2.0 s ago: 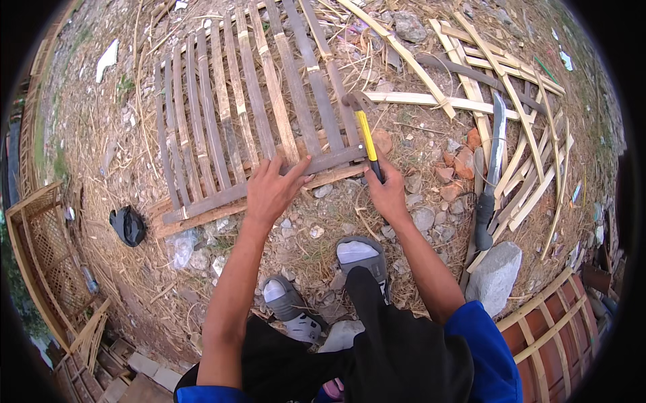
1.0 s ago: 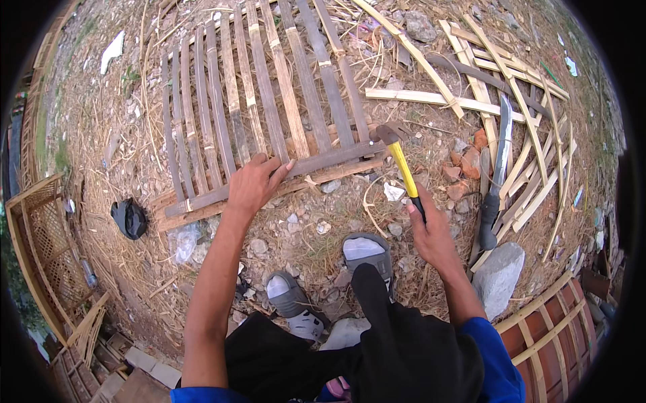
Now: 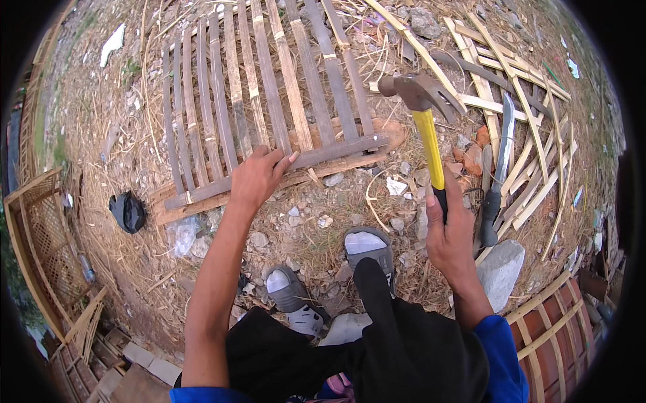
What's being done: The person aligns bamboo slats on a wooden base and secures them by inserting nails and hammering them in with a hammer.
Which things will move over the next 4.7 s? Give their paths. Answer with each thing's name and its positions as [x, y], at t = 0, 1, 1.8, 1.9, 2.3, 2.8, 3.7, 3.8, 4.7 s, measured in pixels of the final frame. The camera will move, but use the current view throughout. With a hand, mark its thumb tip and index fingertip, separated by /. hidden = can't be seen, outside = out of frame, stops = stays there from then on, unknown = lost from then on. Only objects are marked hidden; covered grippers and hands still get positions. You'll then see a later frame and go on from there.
yellow-handled claw hammer: [429, 141] [425, 168] [430, 175] stops
bamboo slat panel: [262, 96] [259, 100] [258, 102] [258, 101] [258, 101] [261, 96] [255, 86] [253, 85] [248, 90]
small metal nail: hidden hidden hidden hidden [338, 223] [404, 137] hidden hidden hidden
left hand: [290, 158]/[276, 163] [293, 157]/[280, 162] [290, 160]/[278, 157] [290, 160]/[279, 154] [329, 149]/[324, 137] [368, 152]/[369, 140] [375, 156]/[367, 133] [373, 152]/[366, 132] [234, 168]/[245, 168]
right hand: [426, 199]/[435, 169] [420, 204]/[428, 188] [348, 232]/[353, 223] [340, 233]/[346, 225] [347, 229]/[350, 226] [404, 143]/[407, 134] [386, 129]/[390, 130] [384, 128]/[389, 129] [381, 109]/[386, 108]

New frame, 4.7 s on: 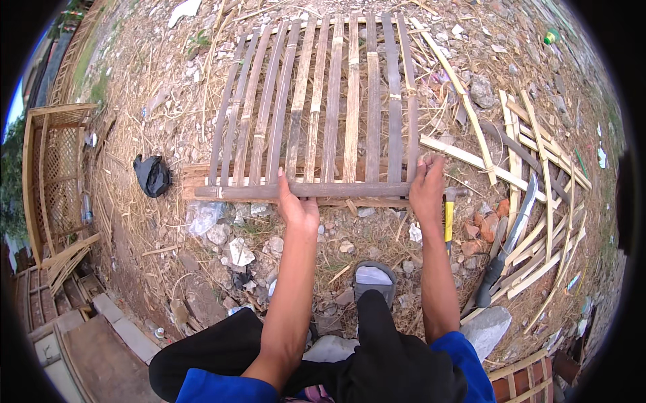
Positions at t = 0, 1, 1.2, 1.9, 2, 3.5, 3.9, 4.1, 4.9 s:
bamboo slat panel: [315, 106] [307, 77] [315, 72] [382, 103] [383, 106] [355, 112] [344, 114] [353, 115] [367, 134]
small metal nail: hidden hidden hidden hidden hidden [357, 209] [353, 205] [395, 227] hidden
left hand: [279, 173]/[286, 175] [228, 153]/[233, 143] [205, 143]/[210, 129] [280, 76]/[281, 77] [280, 80]/[281, 81] [301, 134]/[272, 117] [323, 172]/[300, 147] [324, 170]/[305, 145] [312, 206]/[295, 188]
right hand: [425, 162]/[429, 162] [418, 175]/[418, 178] [404, 199]/[407, 201] [395, 242]/[401, 242] [392, 243]/[398, 244] [359, 221]/[363, 217] [355, 214]/[359, 211] [396, 240]/[401, 235] unknown

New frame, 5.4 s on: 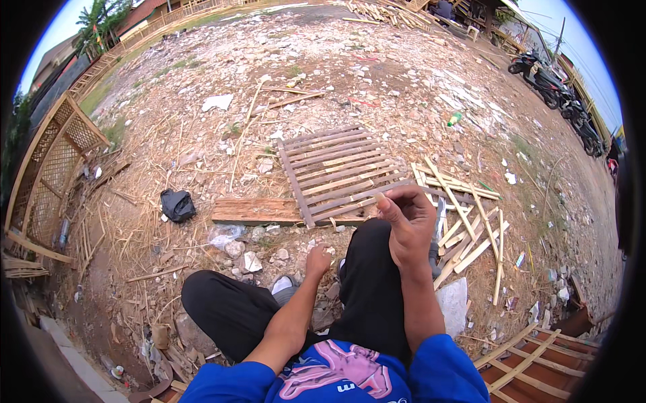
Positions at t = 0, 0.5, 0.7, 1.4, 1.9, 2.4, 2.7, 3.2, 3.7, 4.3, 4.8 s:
small metal nail: hidden hidden hidden hidden hidden hidden hidden hidden hidden [362, 192] [313, 219]
left hand: [329, 255]/[326, 248] [349, 260]/[344, 256] [344, 262]/[340, 259] [329, 261]/[324, 264] [335, 252]/[330, 255] [215, 144]/[208, 142] [244, 317]/[239, 319] [262, 349]/[260, 353] [262, 350]/[262, 353] [229, 272]/[229, 273] [306, 222]/[303, 211]
right hand: [379, 203]/[386, 198] [378, 221]/[386, 215] [358, 209]/[365, 206] [399, 220]/[403, 219] [438, 238]/[437, 232] [431, 224]/[427, 217] [439, 222]/[434, 215] [447, 215]/[446, 213] [422, 205]/[420, 200] [364, 193]/[366, 193] [316, 222]/[317, 219]

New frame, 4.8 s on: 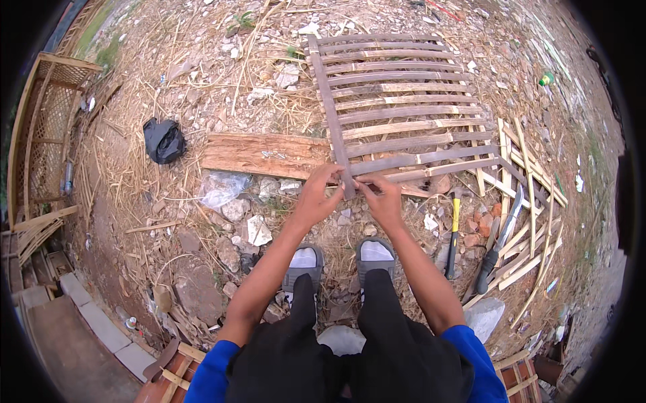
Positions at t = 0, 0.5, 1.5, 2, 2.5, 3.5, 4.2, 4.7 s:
right hand: [358, 186]/[359, 180] [356, 185]/[356, 180] [351, 191]/[350, 186] [352, 189]/[350, 182] [349, 187]/[347, 181] [350, 189]/[348, 182] [356, 188]/[355, 175] [414, 213]/[415, 202]

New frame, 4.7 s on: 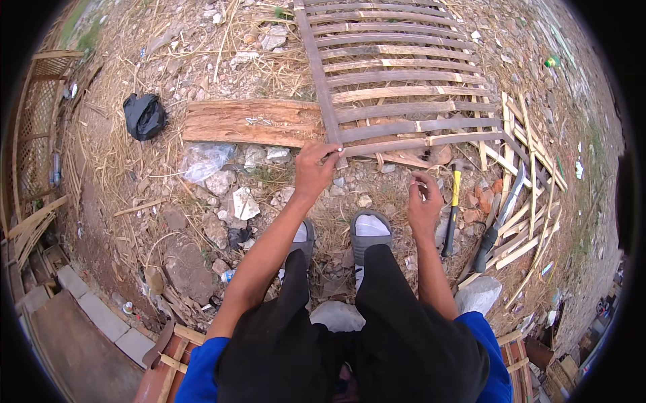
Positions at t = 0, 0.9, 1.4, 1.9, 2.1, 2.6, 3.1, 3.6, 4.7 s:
yellow-handled claw hammer: [455, 199] [480, 195] [434, 184] [375, 180] [367, 181] [373, 179] [382, 180] [369, 183] [387, 183]
left hand: [341, 154]/[339, 147] [340, 155]/[331, 133] stops
right hand: [413, 184]/[415, 173] [467, 208]/[475, 205] [418, 199]/[422, 202] [381, 206]/[385, 200] [372, 208]/[379, 204] [374, 204]/[380, 196] [376, 204]/[381, 198] [373, 205]/[378, 201] [376, 203]/[384, 202]

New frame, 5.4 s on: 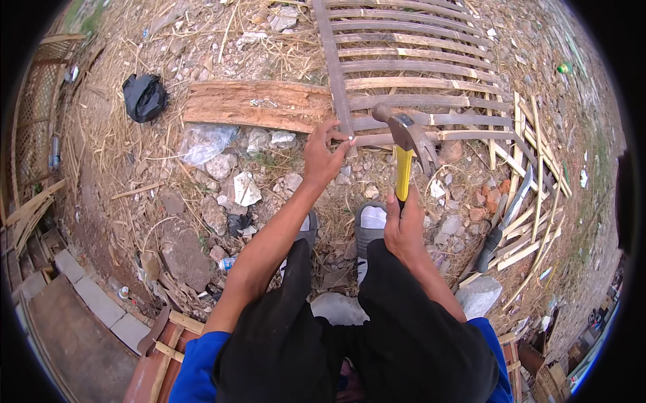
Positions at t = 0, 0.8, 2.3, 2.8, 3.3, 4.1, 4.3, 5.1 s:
yellow-handled claw hammer: [403, 175] [389, 172] [400, 169] [400, 175] [381, 182] [380, 179] [397, 174] [405, 173]
bamboo slat panel: [416, 68] [415, 53] [414, 54] [414, 56] stops
left hand: [352, 142]/[334, 121] [352, 144]/[336, 128] [350, 146]/[337, 134] [350, 147]/[338, 134] [351, 147]/[339, 134] [352, 147]/[341, 135] [351, 147]/[339, 135] [338, 138]/[333, 123]

